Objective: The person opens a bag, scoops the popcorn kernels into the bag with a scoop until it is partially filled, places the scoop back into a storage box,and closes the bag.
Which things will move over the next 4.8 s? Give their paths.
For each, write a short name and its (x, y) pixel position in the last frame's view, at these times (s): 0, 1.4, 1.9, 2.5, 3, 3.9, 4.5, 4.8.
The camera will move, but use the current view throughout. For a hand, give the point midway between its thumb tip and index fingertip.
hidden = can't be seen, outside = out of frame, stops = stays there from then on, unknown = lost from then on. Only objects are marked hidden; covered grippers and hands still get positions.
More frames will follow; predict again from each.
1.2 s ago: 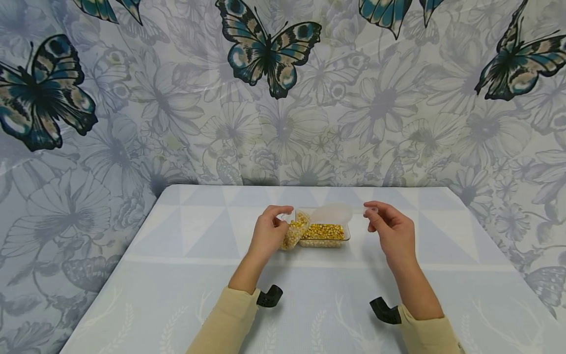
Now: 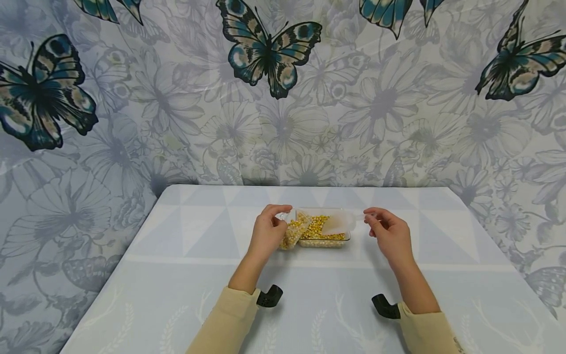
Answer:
translucent plastic scoop: (338, 223) (328, 228) (328, 227) (328, 225) (327, 220) (331, 208) (324, 213) (321, 215)
right hand: (366, 215) (352, 229) (351, 229) (352, 228) (356, 225) (363, 214) (359, 214) (355, 215)

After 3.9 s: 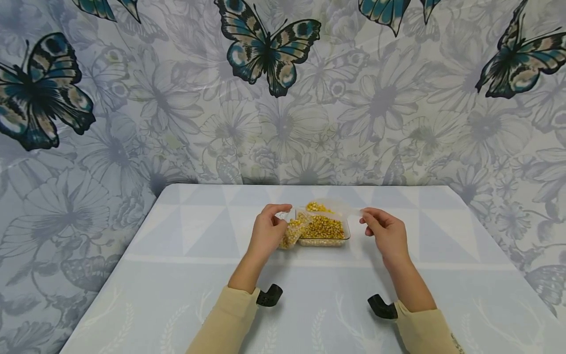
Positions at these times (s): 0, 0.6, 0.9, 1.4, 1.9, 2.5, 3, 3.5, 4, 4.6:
translucent plastic scoop: (331, 207) (324, 213) (320, 215) (319, 215) (323, 214) (328, 213) (340, 205) (336, 214) (326, 227) (326, 228)
right hand: (363, 213) (358, 213) (355, 214) (352, 214) (353, 213) (361, 209) (375, 203) (368, 212) (354, 222) (349, 226)

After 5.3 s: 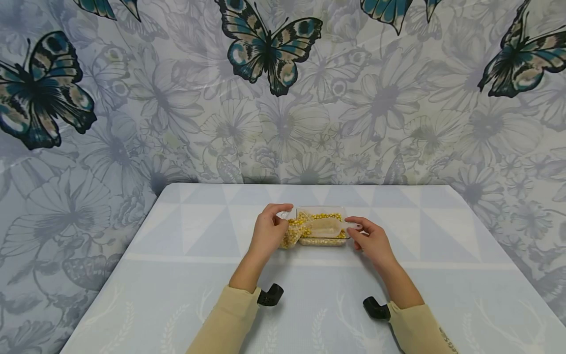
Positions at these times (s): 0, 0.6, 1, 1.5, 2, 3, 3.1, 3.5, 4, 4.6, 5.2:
small clear zip bag: (295, 229) (294, 229) (293, 229) (293, 229) (294, 228) (298, 234) (300, 236) (308, 243) (318, 246) (320, 247) (325, 250)
translucent plastic scoop: (326, 226) (332, 227) (341, 226) stops
clear storage box of popcorn kernels: (323, 229) (328, 230) (336, 228) stops
left hand: (288, 214) (288, 214) (287, 214) (288, 214) (288, 214) (295, 217) (298, 217) (302, 221) (308, 222) (310, 235) (311, 238)
right hand: (348, 226) (354, 225) (362, 224) (364, 223) (361, 217) (326, 231) (326, 231) (331, 234) (340, 234) (343, 234) (346, 235)

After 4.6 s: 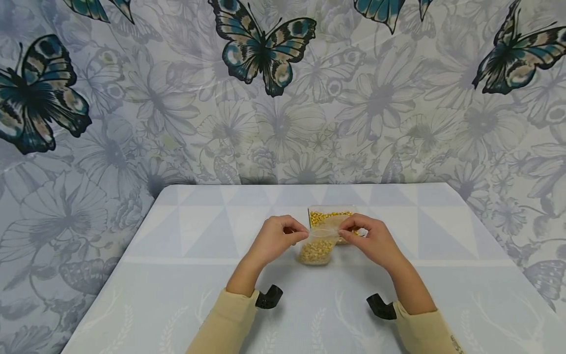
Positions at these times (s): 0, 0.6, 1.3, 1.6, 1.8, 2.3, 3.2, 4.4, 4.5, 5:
left hand: (307, 235) (308, 238) (314, 240) (312, 239) (310, 237) (308, 236) (315, 238) (303, 236) (302, 235) (290, 229)
right hand: (340, 234) (343, 235) (334, 238) (336, 238) (337, 238) (335, 238) (326, 239) (340, 238) (339, 236) (327, 233)

